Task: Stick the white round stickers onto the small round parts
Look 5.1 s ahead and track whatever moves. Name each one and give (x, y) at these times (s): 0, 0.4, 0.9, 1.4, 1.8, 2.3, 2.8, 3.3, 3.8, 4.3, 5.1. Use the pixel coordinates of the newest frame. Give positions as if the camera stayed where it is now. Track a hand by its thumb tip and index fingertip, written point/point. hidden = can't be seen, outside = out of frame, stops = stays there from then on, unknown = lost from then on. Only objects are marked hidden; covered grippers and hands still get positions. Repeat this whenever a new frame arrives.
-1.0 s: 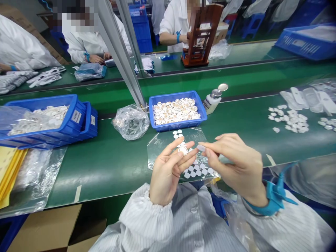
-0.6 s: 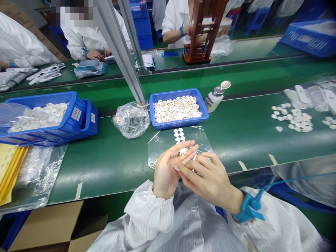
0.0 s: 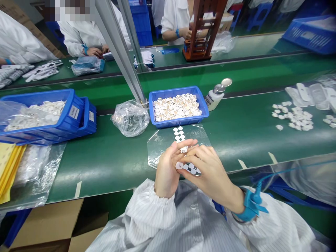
small round white part: (184, 149) (187, 149) (192, 148) (189, 150) (186, 151) (188, 153) (189, 153) (187, 152) (188, 156) (191, 156) (193, 156)
white round sticker: (180, 165) (185, 163) (199, 161) (196, 166) (199, 166) (197, 169) (197, 167) (195, 166) (199, 158) (195, 157) (195, 157)
left hand: (177, 139)/(194, 142) (179, 141)/(195, 143) (191, 148)/(197, 139) (193, 152)/(194, 140) (191, 156)/(190, 141) (192, 159)/(193, 145) (192, 160)/(196, 142) (190, 160)/(192, 143) (194, 163)/(194, 148) (190, 164)/(198, 149) (193, 164)/(198, 147)
right hand: (180, 166)/(181, 164) (187, 164)/(186, 162) (197, 166)/(197, 162) (195, 171)/(194, 163) (198, 171)/(198, 163) (198, 171)/(197, 166) (197, 170)/(197, 165) (196, 169)/(196, 165) (198, 163)/(201, 159) (194, 163)/(199, 159) (193, 160)/(199, 159)

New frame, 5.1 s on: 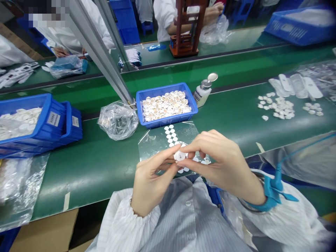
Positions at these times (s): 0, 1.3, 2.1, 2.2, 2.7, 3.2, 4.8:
left hand: (180, 163)/(183, 146) (179, 166)/(185, 145) (182, 160)/(185, 146) (182, 158)/(184, 146) (180, 151)/(181, 143) (176, 152)/(184, 142) (122, 125)/(126, 124)
right hand: (179, 160)/(185, 158) (179, 159)/(184, 157) (182, 156)/(187, 160) (182, 155)/(187, 160) (183, 149)/(184, 151) (183, 150)/(188, 152) (228, 127)/(231, 119)

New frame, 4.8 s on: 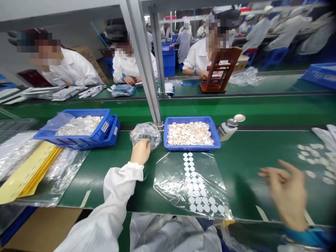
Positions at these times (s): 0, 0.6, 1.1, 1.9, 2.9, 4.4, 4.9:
small round white part: hidden hidden hidden (193, 168) (199, 179) (182, 170) (176, 170)
left hand: (151, 142)/(153, 142) (188, 138)/(187, 134) (188, 133)/(190, 136) (194, 167)/(197, 160) (202, 180)/(202, 173) (179, 168)/(183, 166) (173, 167)/(177, 166)
right hand: (258, 172)/(261, 164) (206, 173)/(202, 169) (215, 160)/(213, 157) (199, 171)/(196, 168) (201, 177)/(206, 182) (243, 216)/(241, 211) (225, 205)/(220, 203)

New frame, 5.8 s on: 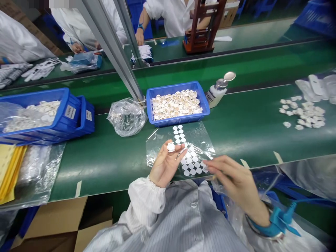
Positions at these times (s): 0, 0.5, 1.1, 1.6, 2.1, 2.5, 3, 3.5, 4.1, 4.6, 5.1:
small round white part: (171, 147) (176, 144) (174, 152) (177, 159) (178, 158) (176, 158) (181, 163) (182, 165) (182, 163) (182, 163) (178, 159)
white round sticker: (204, 165) (177, 170) (196, 166) (183, 160) (194, 155) (207, 162) (186, 164) (186, 164) (183, 162) (182, 163) (177, 158)
left hand: (166, 144)/(170, 142) (167, 141)/(173, 137) (165, 151)/(174, 145) (171, 158)/(182, 151) (170, 157)/(180, 150) (166, 156)/(177, 149) (174, 163)/(183, 154) (175, 163)/(184, 155) (174, 161)/(181, 153) (171, 159)/(179, 152) (168, 155)/(179, 149)
right hand: (209, 169)/(202, 165) (177, 172)/(178, 165) (194, 170)/(196, 165) (183, 163)/(182, 159) (194, 161)/(192, 153) (204, 166)/(204, 158) (188, 167)/(187, 163) (187, 166)/(188, 163) (185, 166)/(185, 160) (188, 164)/(184, 160) (191, 169)/(193, 156)

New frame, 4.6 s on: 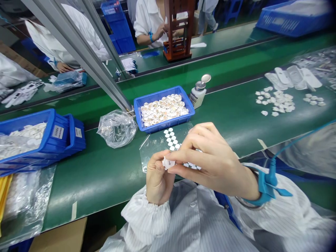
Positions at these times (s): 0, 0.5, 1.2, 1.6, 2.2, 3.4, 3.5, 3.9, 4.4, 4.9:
small round white part: (167, 163) (164, 159) (168, 162) (169, 158) (171, 154) (180, 154) (184, 142) (255, 122) hidden hidden
white round sticker: (169, 163) (164, 159) (168, 162) (169, 158) (171, 154) (180, 154) (184, 142) hidden hidden hidden
left hand: (157, 161)/(165, 153) (154, 158)/(165, 151) (156, 158)/(169, 153) (162, 156)/(171, 152) (165, 155)/(170, 146) (178, 163)/(166, 137) (181, 159)/(174, 138) (172, 152)/(171, 146) (155, 112)/(157, 111) (168, 112)/(165, 110)
right hand: (171, 162)/(169, 159) (174, 166)/(175, 154) (172, 169)/(169, 158) (176, 158)/(170, 164) (174, 161)/(168, 149) (176, 157)/(175, 159) (185, 141)/(183, 141) (257, 115)/(259, 116) (246, 113)/(247, 114) (220, 120)/(220, 118)

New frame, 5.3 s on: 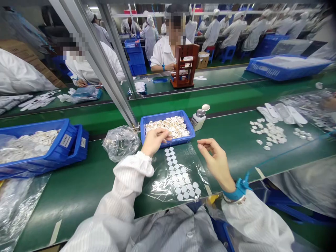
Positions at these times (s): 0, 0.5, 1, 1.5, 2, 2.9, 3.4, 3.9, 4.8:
small round white part: hidden (176, 157) (177, 164) (179, 168) (167, 161) (161, 165) (162, 169) (172, 164) (158, 167)
white round sticker: hidden hidden hidden hidden hidden (186, 175) (185, 176) (170, 185) (162, 188)
left hand: (170, 131)/(172, 135) (178, 161)/(176, 153) (181, 169)/(180, 158) (180, 168)/(179, 162) (168, 163)/(167, 152) (157, 166)/(160, 158) (155, 166)/(161, 161) (153, 161)/(168, 155) (126, 168)/(154, 148)
right hand: (199, 145)/(197, 143) (180, 161)/(179, 162) (181, 165)/(181, 167) (183, 164)/(185, 171) (236, 181)/(234, 179) (187, 176)/(188, 174) (186, 176)/(188, 176) (178, 186)/(172, 187) (164, 189)/(165, 185)

